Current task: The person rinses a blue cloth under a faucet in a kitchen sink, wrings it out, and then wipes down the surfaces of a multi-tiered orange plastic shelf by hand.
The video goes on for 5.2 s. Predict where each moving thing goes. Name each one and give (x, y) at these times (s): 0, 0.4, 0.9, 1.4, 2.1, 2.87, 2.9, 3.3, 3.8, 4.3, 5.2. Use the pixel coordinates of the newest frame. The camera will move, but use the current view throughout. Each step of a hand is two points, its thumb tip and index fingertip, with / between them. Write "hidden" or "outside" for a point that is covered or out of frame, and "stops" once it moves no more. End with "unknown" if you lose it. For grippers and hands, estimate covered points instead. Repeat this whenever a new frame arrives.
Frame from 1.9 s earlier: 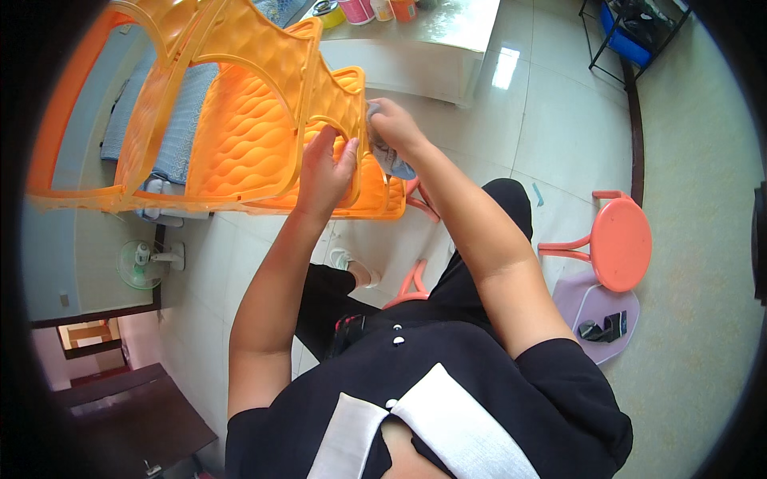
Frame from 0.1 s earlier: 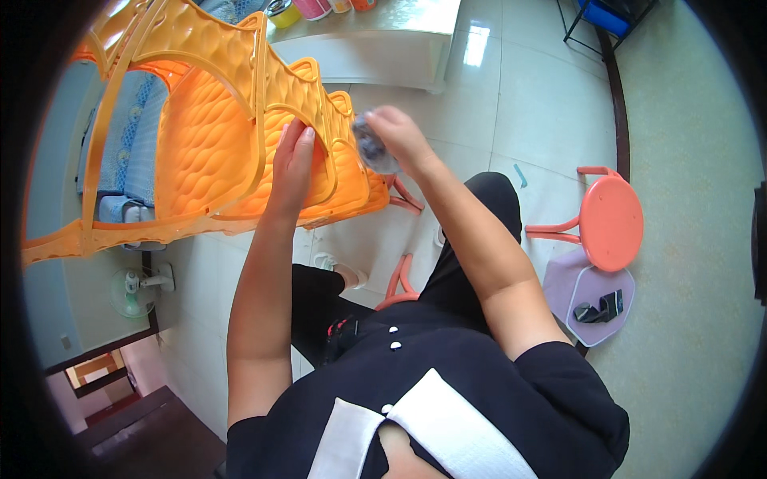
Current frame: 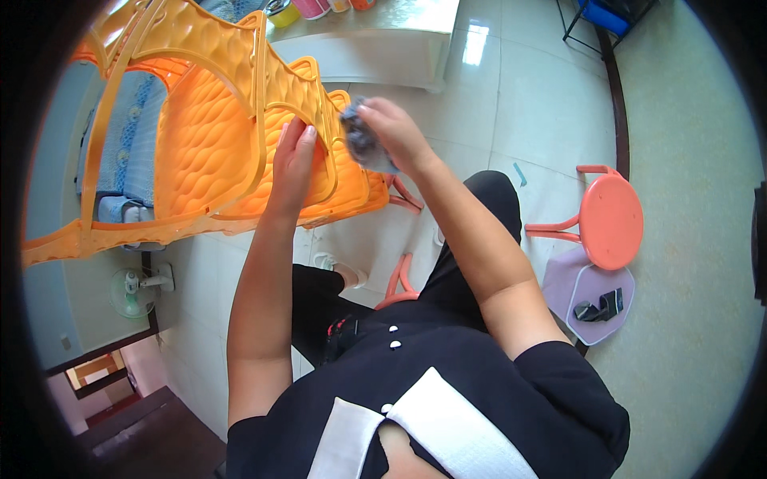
orange multi-tier plastic shelf: (234, 138) (236, 129) (233, 134) (234, 146) (237, 145) (236, 143) (236, 143) (234, 140) (242, 133) (249, 129) (243, 139)
blue cloth: (364, 138) (376, 178) (378, 184) (347, 226) (342, 216) (338, 205) (342, 205) (349, 199) (361, 139) (364, 140) (382, 190)
left hand: (310, 129)/(320, 113) (324, 120)/(328, 108) (326, 126)/(324, 108) (331, 135)/(326, 112) (331, 132)/(325, 111) (333, 134)/(323, 113) (333, 133)/(323, 112) (334, 134)/(323, 111) (334, 141)/(328, 119) (328, 150)/(320, 127) (333, 146)/(324, 119)
right hand: (359, 109)/(353, 117) (373, 152)/(375, 154) (356, 214)/(358, 198) (303, 179)/(310, 140) (308, 188)/(324, 145) (309, 183)/(299, 159) (310, 185)/(300, 162) (357, 207)/(351, 197) (358, 141)/(353, 132) (366, 145)/(358, 141) (379, 170)/(380, 173)

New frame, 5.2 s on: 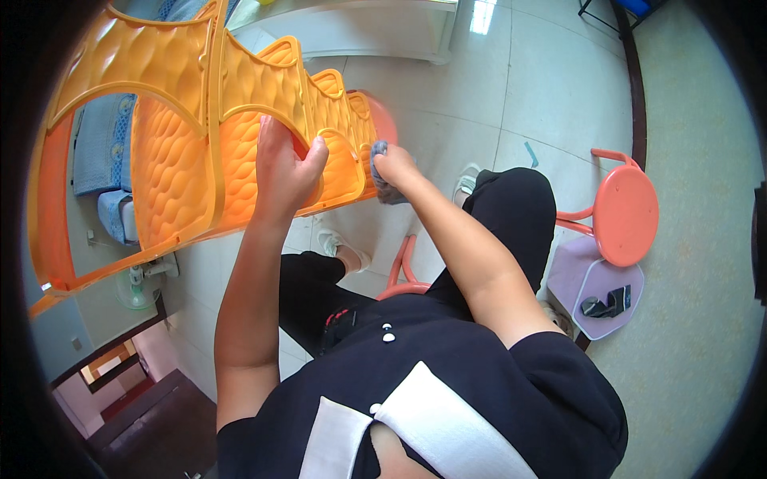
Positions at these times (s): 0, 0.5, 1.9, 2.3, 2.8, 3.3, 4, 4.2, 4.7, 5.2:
orange multi-tier plastic shelf: (218, 144) (218, 148) (221, 148) (219, 145) (222, 150) (209, 160) (219, 149) (210, 154) (211, 141) (216, 138)
blue cloth: (382, 174) (377, 152) (369, 150) (381, 173) (374, 153) (382, 168) (379, 126) (386, 139) (387, 154) (398, 158)
left hand: (319, 140)/(307, 111) (317, 143)/(307, 113) (320, 142)/(312, 112) (320, 136)/(311, 110) (322, 142)/(313, 112) (322, 133)/(307, 106) (323, 141)/(311, 117) (311, 157)/(297, 143) (305, 175)/(287, 172) (300, 173)/(296, 160)
right hand: (378, 153)/(379, 155) (357, 107)/(353, 110) (365, 157)/(371, 141) (373, 153)/(379, 145) (369, 153)/(372, 140) (371, 151)/(376, 138) (365, 117)/(358, 105) (380, 131)/(366, 124) (376, 139)/(362, 132) (395, 133)/(383, 117)

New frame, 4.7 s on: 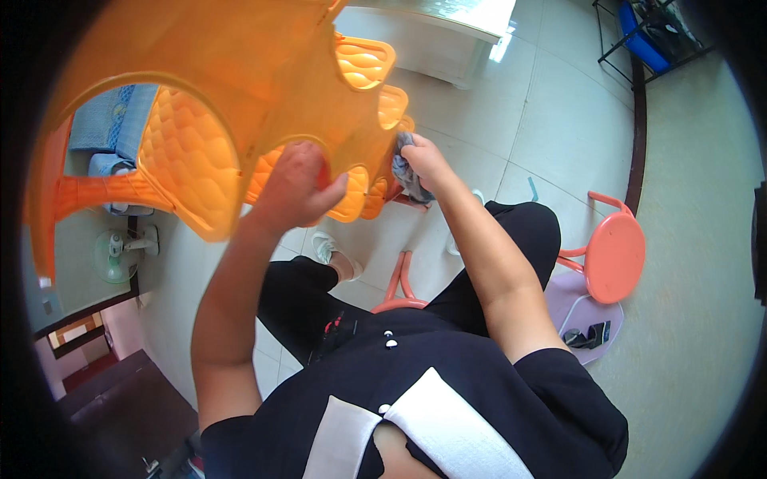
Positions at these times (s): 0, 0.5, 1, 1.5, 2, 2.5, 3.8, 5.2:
blue cloth: (409, 170) (414, 175) (403, 177) (399, 178) (457, 132) (412, 146) (404, 154) (388, 195)
left hand: (339, 178)/(321, 171) (336, 175)/(333, 160) (333, 174)/(335, 157) (338, 176)/(339, 160) (344, 166)/(326, 166) (337, 177)/(334, 161) (339, 168)/(326, 159) (336, 168)/(334, 147)
right hand: (401, 153)/(389, 143) (416, 149)/(406, 132) (395, 156)/(384, 154) (398, 162)/(387, 145) (463, 106)/(462, 107) (406, 130)/(403, 125) (411, 132)/(411, 132) (389, 187)/(392, 172)

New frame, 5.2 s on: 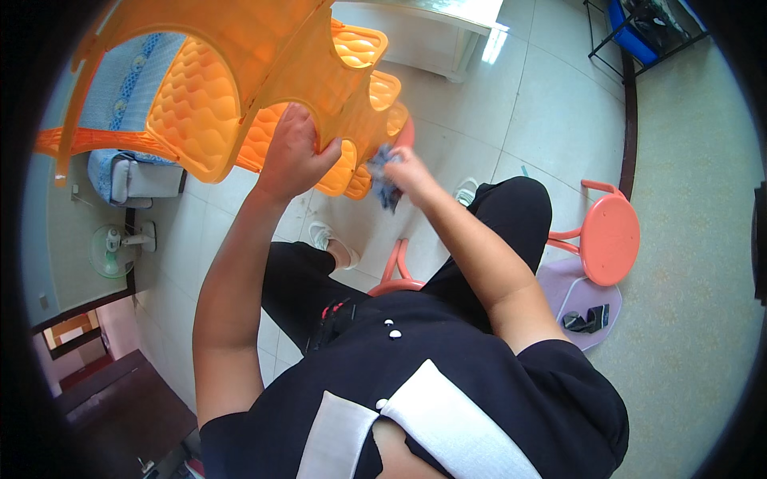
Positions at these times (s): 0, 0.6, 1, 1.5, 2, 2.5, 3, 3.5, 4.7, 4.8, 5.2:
orange multi-tier plastic shelf: (252, 86) (254, 93) (259, 97) (253, 106) (245, 86) (251, 95) (271, 88) (275, 92) (258, 86) (259, 85) (271, 91)
blue cloth: (385, 177) (401, 169) (403, 157) (406, 142) (408, 129) (363, 198) (397, 180) hidden (392, 170) (423, 134) (388, 102)
left hand: (336, 139)/(334, 120) (334, 144)/(335, 124) (337, 149)/(327, 149) (330, 155)/(310, 167) (340, 140)/(318, 143) (359, 114)/(341, 84) (374, 117)/(355, 89) (363, 122)/(358, 97) (364, 118)/(357, 86) (367, 116)/(360, 82) (366, 126)/(359, 96)
right hand: (386, 169)/(388, 155) (398, 153)/(406, 145) (387, 131)/(377, 119) (373, 122)/(367, 112) (420, 128)/(418, 122) (377, 194)/(372, 184) (344, 178)/(347, 152) (333, 144)/(338, 122) (399, 181)/(403, 174) (424, 130)/(429, 124) (391, 121)/(381, 114)

